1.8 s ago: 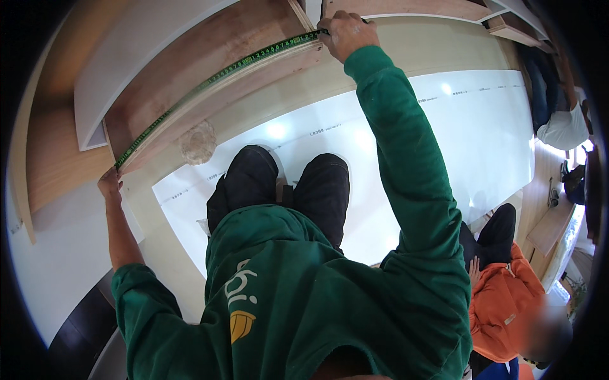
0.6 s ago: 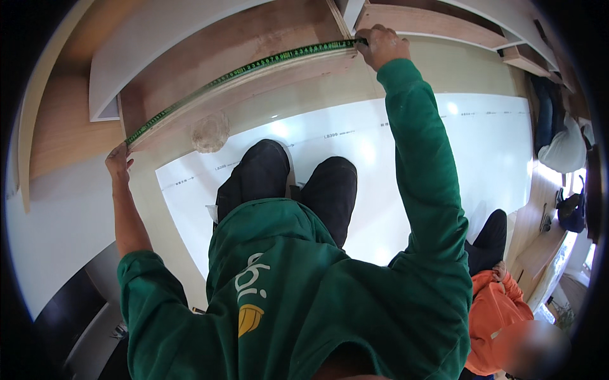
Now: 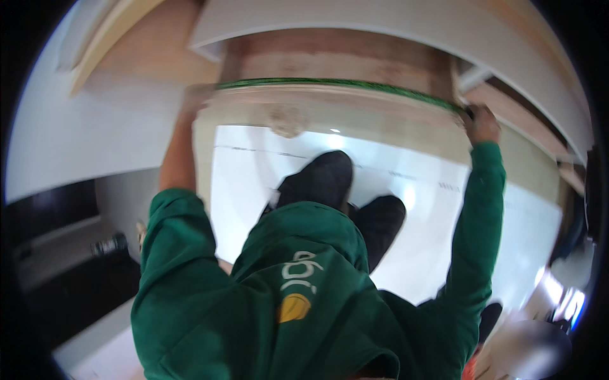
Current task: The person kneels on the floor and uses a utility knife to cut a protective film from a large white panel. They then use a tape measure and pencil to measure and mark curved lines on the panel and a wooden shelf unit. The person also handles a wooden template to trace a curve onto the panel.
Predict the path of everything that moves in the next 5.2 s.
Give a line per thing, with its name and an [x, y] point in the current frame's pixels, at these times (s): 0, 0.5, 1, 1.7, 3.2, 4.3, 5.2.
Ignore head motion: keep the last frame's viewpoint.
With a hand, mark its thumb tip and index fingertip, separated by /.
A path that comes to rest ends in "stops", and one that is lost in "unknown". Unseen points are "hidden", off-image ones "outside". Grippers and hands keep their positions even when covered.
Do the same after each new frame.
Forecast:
tape measure with green blade: [338, 83] [331, 82] [328, 79] [342, 82] [350, 80] [350, 81] [354, 83]
left hand: [209, 89]/[211, 87] [220, 83]/[219, 85] [223, 84]/[223, 85] [213, 85]/[214, 87] [205, 86]/[206, 87] [201, 88]/[201, 88] [198, 90]/[198, 92]
right hand: [462, 114]/[467, 106] [471, 116]/[474, 109] [476, 118]/[479, 110] [465, 112]/[471, 105] [461, 109]/[460, 99] [461, 108]/[459, 98] [461, 111]/[462, 103]

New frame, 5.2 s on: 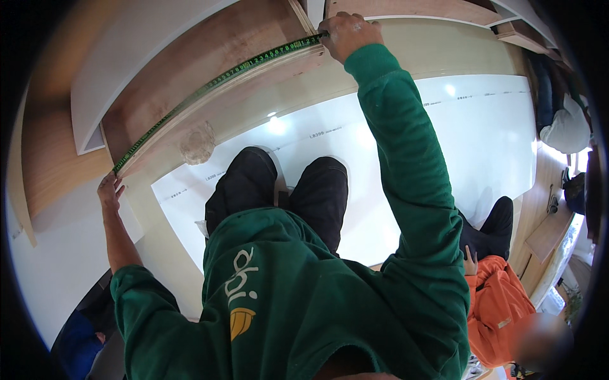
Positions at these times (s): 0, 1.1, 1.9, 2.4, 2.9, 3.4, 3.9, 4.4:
tape measure with green blade: [211, 85] [202, 91] [330, 265] [349, 286] [364, 294] [395, 200] [472, 199] [335, 179]
left hand: [111, 173]/[114, 172] [119, 164]/[121, 167] [210, 168]/[214, 165] [259, 175]/[270, 149] [267, 195]/[274, 165] [264, 159]/[263, 138] [304, 167]/[314, 162] [210, 132]/[238, 119]
right hand: [328, 37]/[326, 28] [337, 51]/[341, 48] [278, 299]/[278, 298] [256, 298]/[255, 295] [275, 315]/[276, 313] [398, 289]/[400, 287] [479, 313]/[482, 314] [447, 272]/[449, 267]

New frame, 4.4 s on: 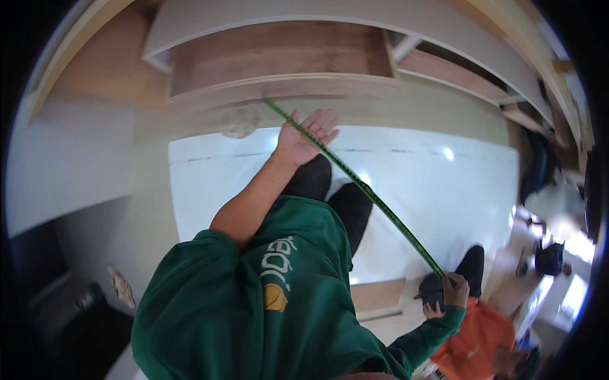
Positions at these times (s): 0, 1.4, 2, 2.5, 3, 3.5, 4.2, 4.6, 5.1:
tape measure with green blade: [366, 190] [272, 82] [276, 82] [285, 81] [294, 76] stops
left hand: [296, 108]/[323, 109] [168, 95]/[171, 95] [169, 95]/[171, 98] [168, 98]/[170, 99] [160, 101]/[161, 101] [158, 102]/[159, 103] stops
right hand: [448, 278]/[449, 276] [416, 98]/[417, 98] [416, 92]/[417, 91] [411, 91]/[416, 94] [406, 80]/[404, 78] [403, 81]/[402, 77] stops

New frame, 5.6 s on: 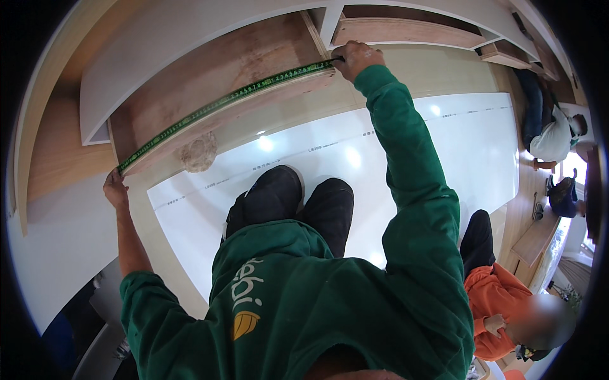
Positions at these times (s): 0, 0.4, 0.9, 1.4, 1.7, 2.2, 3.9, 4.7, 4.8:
tape measure with green blade: [221, 102] [221, 102] [221, 102] [220, 104] [222, 102] [223, 103] [214, 108] [204, 102] [206, 101]
left hand: [116, 169]/[117, 169] [115, 169]/[118, 169] [115, 169]/[118, 169] [113, 171]/[116, 172] [111, 173]/[114, 173] [108, 177]/[110, 176] [119, 172]/[119, 169] [127, 150]/[129, 152] [127, 150]/[130, 151]
right hand: [337, 63]/[334, 58] [337, 62]/[334, 58] [336, 62]/[336, 57] [334, 63]/[334, 58] [334, 63]/[333, 57] [337, 66]/[334, 61] [341, 65]/[344, 60] [362, 53]/[363, 49] [363, 53]/[364, 48]

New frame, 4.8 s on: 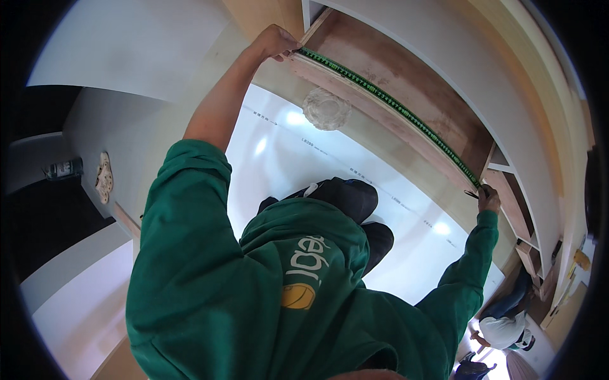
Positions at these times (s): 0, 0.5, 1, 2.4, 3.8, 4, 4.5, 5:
tape measure with green blade: [398, 106] [397, 107] [386, 99] [424, 132] [277, 270] [279, 259] [269, 274] [226, 255]
left hand: [301, 46]/[296, 48] [302, 46]/[296, 48] [307, 49]/[302, 48] [277, 40]/[274, 44] [357, 202]/[358, 196] [363, 216]/[363, 211] [333, 225]/[337, 225] [329, 223]/[339, 223]
right hand: [481, 189]/[483, 186] [481, 189]/[484, 186] [483, 190]/[486, 188] [476, 185]/[474, 179] [218, 244]/[216, 241] [221, 237]/[220, 236] [230, 260]/[229, 259] [225, 252]/[222, 258]

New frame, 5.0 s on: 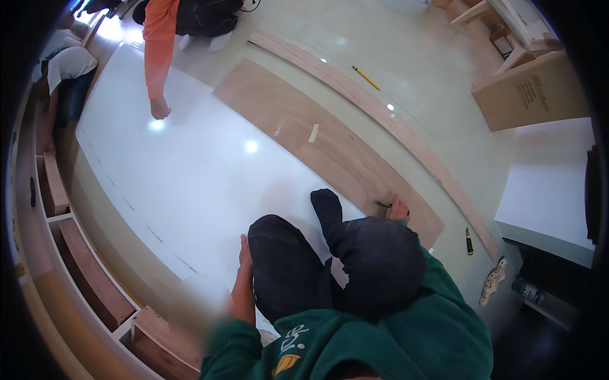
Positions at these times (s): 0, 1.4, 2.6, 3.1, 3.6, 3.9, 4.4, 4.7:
tape measure with green blade: [388, 209] hidden [405, 194] [406, 193] [407, 192] [399, 202] [408, 255] hidden
yellow pencil: [366, 78] [366, 78] [426, 131] [416, 132] [431, 174] [416, 197] [423, 236] [426, 151]
long narrow wooden strip: [398, 125] [398, 125] [380, 107] [458, 109] stops
wide plywood board: [328, 144] [328, 144] [328, 144] [328, 144] [328, 144] [328, 144] [328, 144] [352, 148]
left hand: [258, 240]/[249, 232] [263, 141]/[250, 133] [244, 138]/[230, 127] [256, 123]/[251, 123] [320, 149]/[317, 153] [322, 150]/[317, 153] [324, 106]/[337, 81] [326, 122]/[341, 103]
right hand: [390, 208]/[397, 196] [378, 148]/[387, 136] [409, 156]/[424, 141] [399, 149]/[411, 140] [405, 184]/[420, 183] [390, 205]/[404, 204] [396, 235]/[414, 237] [398, 178]/[420, 160]

